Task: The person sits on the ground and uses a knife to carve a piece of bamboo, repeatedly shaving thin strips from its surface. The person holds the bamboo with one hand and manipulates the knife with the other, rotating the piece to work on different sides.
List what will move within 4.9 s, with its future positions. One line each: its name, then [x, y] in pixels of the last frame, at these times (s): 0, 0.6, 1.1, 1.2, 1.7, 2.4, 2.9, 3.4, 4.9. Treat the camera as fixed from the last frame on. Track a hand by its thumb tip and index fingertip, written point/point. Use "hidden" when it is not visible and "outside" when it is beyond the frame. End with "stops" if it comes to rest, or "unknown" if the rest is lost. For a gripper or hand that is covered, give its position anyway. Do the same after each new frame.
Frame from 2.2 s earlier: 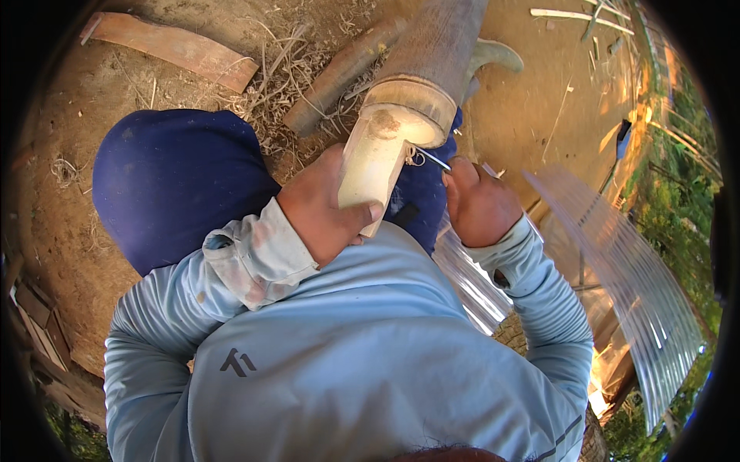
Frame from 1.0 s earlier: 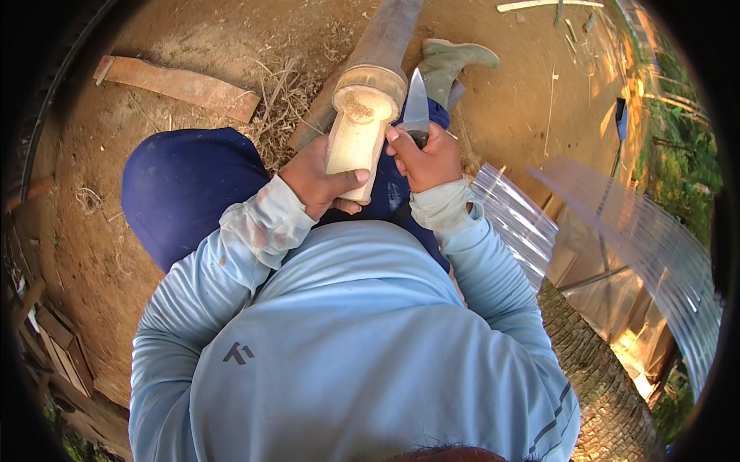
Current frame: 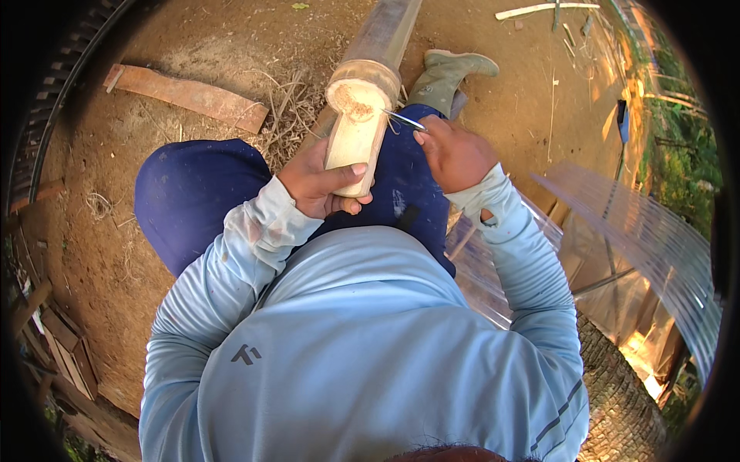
thick carved bamboo pole: [369, 62] [368, 60] [372, 64] [373, 68] [373, 66] [373, 72] [378, 79] [374, 80] [385, 82]
small knife with dark handle: [414, 125] [399, 120] [430, 114] [412, 111] [430, 121] [395, 160] [381, 165] [377, 162] [384, 163]
left hand: [365, 165]/[366, 151] [354, 168]/[359, 152] [356, 168]/[362, 150] [357, 170]/[361, 152] [353, 164]/[363, 148] [372, 182]/[364, 158] [377, 194]/[373, 166] [372, 194]/[365, 162] [384, 198]/[379, 176]
right hand: [421, 136]/[429, 133] [403, 134]/[411, 132] [400, 122]/[403, 135] [378, 126]/[393, 130] [401, 128]/[401, 125] [407, 174]/[401, 156] [390, 174]/[398, 180] [386, 166]/[394, 175] [392, 171]/[400, 177]

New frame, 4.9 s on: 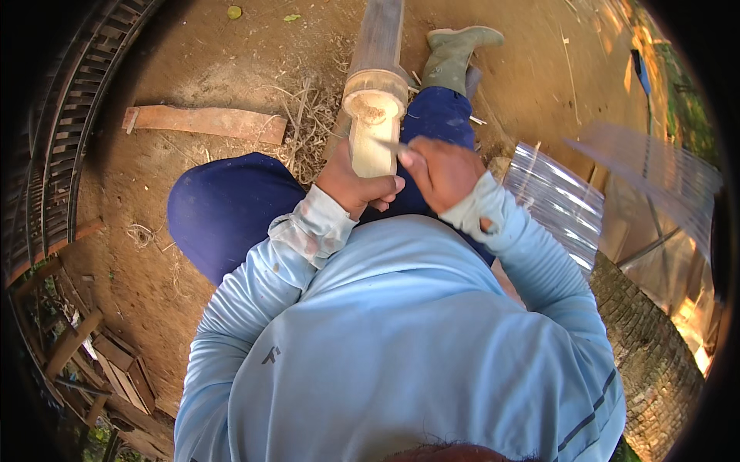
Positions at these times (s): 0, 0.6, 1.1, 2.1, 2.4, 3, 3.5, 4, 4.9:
small knife with dark handle: [397, 148] [396, 150] [395, 124] [396, 155] [398, 151] [402, 145] [403, 159] [404, 139] [400, 135]
right hand: [405, 154]/[417, 160] [403, 158]/[415, 163] [407, 129]/[417, 138] [401, 157]/[416, 159] [404, 150]/[419, 152] [412, 149]/[420, 159] [409, 164]/[425, 165] [412, 148]/[429, 153] [406, 145]/[420, 156]

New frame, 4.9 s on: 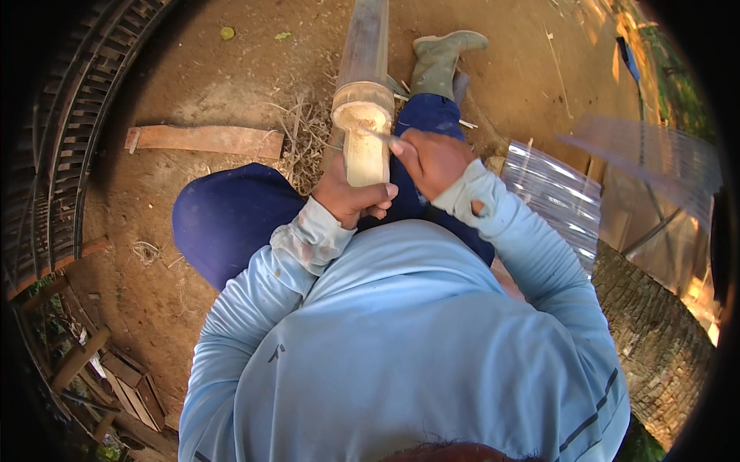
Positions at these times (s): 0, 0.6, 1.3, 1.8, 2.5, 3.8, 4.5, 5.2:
thick carved bamboo pole: [364, 80] [364, 77] [354, 82] [353, 80] [354, 88] [352, 90] [354, 96] [356, 98]
small knife with dark handle: [390, 139] [385, 139] [420, 136] [417, 127] [396, 132] [431, 127] [385, 173] [383, 170]
left hand: [393, 190]/[385, 165] [390, 186]/[383, 151] [390, 188]/[374, 161] [393, 184]/[376, 155] [372, 166]/[365, 157] [384, 176]/[377, 166] [388, 185]/[385, 179] [388, 194]/[373, 181]
right hand: [395, 147]/[410, 158] [394, 143]/[408, 149] [429, 149]/[433, 145] [429, 135]/[432, 128] [411, 138]/[418, 129] [416, 148]/[427, 135] [399, 176]/[406, 175] [391, 177]/[409, 177]

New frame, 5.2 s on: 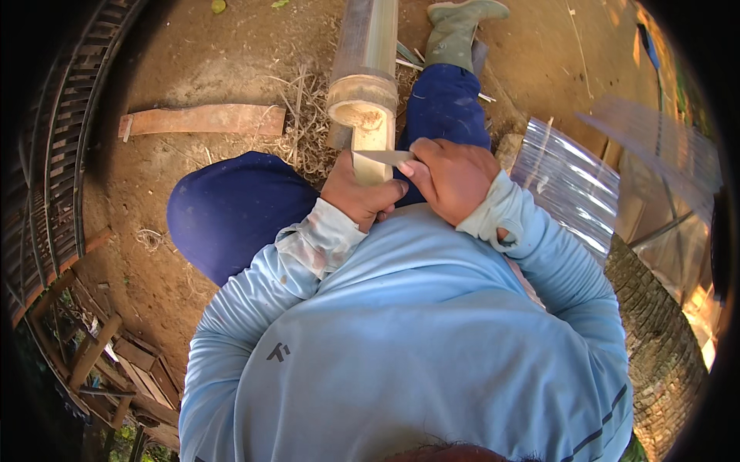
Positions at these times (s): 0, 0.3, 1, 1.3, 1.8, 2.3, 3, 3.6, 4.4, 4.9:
small knife with dark handle: [395, 158] [399, 160] [395, 140] [398, 152] [398, 133] [433, 93] [420, 103] [378, 152] [381, 159] [385, 139]
left hand: [400, 185]/[384, 167] [406, 184]/[390, 165] [405, 182]/[385, 162] [406, 185]/[388, 161] [404, 188]/[387, 164] [399, 183]/[388, 164] [393, 176]/[385, 166] [396, 172]/[396, 168] [394, 181]/[395, 170] [402, 184]/[402, 161]
right hand: [404, 169]/[424, 166] [407, 165]/[427, 161] [404, 153]/[426, 149] [408, 154]/[426, 151] [405, 142]/[426, 140] [401, 117]/[414, 125] [422, 117]/[424, 130] [393, 163]/[418, 166] [394, 170]/[419, 169] [401, 156]/[420, 154]

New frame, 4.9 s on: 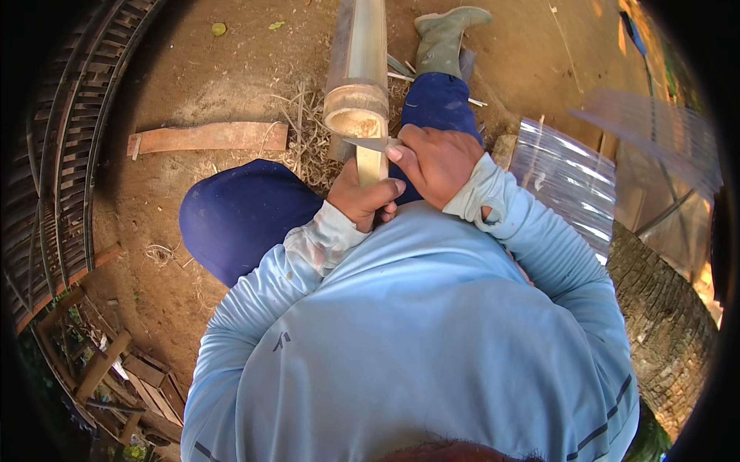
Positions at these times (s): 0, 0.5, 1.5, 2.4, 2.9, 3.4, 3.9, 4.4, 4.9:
thick carved bamboo pole: [357, 80] [356, 83] [346, 86] [346, 86] [336, 87] [264, 44] [209, 108] [224, 131] [201, 150]
small knife with dark handle: [383, 144] [388, 142] [394, 100] [398, 135] [390, 136] [310, 114] [304, 175] [303, 121] [259, 147]
left hand: [401, 186]/[401, 165] [396, 190]/[397, 174] [390, 184]/[386, 168] [399, 186]/[386, 172] [396, 186]/[379, 170] [256, 143]/[267, 137] [215, 212]/[234, 211] [247, 232]/[259, 223] [202, 269]/[177, 254]
right hand: [398, 158]/[416, 157] [400, 150]/[417, 152] [373, 118]/[386, 120] [403, 138]/[413, 145] [393, 140]/[410, 146] [310, 121]/[329, 139] [308, 183]/[326, 188] [283, 156]/[289, 129] [250, 184]/[256, 162]

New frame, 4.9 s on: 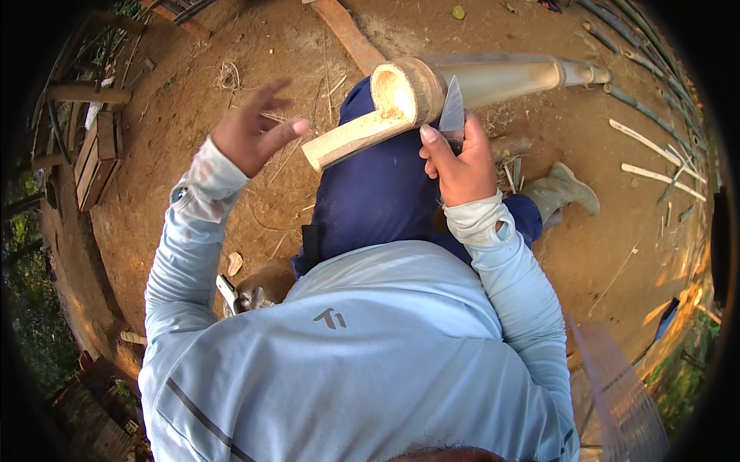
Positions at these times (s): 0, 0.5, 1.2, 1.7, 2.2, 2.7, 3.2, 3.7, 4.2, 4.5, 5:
thick carved bamboo pole: [467, 81] [467, 81] [461, 84] [459, 86] [458, 89] [460, 92] [462, 97] [462, 104] [465, 103] [464, 109] [465, 103]
small knife with dark handle: [452, 119] [444, 128] [445, 130] [427, 158] [408, 171] [423, 163] [413, 156] [395, 176] [395, 178] [403, 176] [416, 161]
left hand: [306, 123]/[293, 88] [372, 163]/[397, 125] [349, 164]/[344, 116] [308, 104]/[357, 134] [310, 127]/[360, 152] [313, 136]/[358, 151] [315, 137]/[360, 149] [317, 137]/[358, 152] [317, 144]/[361, 156] [319, 148]/[360, 161] [315, 145]/[355, 156]
right hand: [422, 128]/[431, 121] [417, 138]/[429, 114] [438, 138]/[434, 117] [426, 169]/[431, 181] [408, 181]/[423, 192] [415, 179]/[425, 196] [408, 170]/[414, 189] [400, 179]/[408, 199] [401, 179]/[407, 198] [396, 187]/[404, 205] [396, 188]/[403, 206]

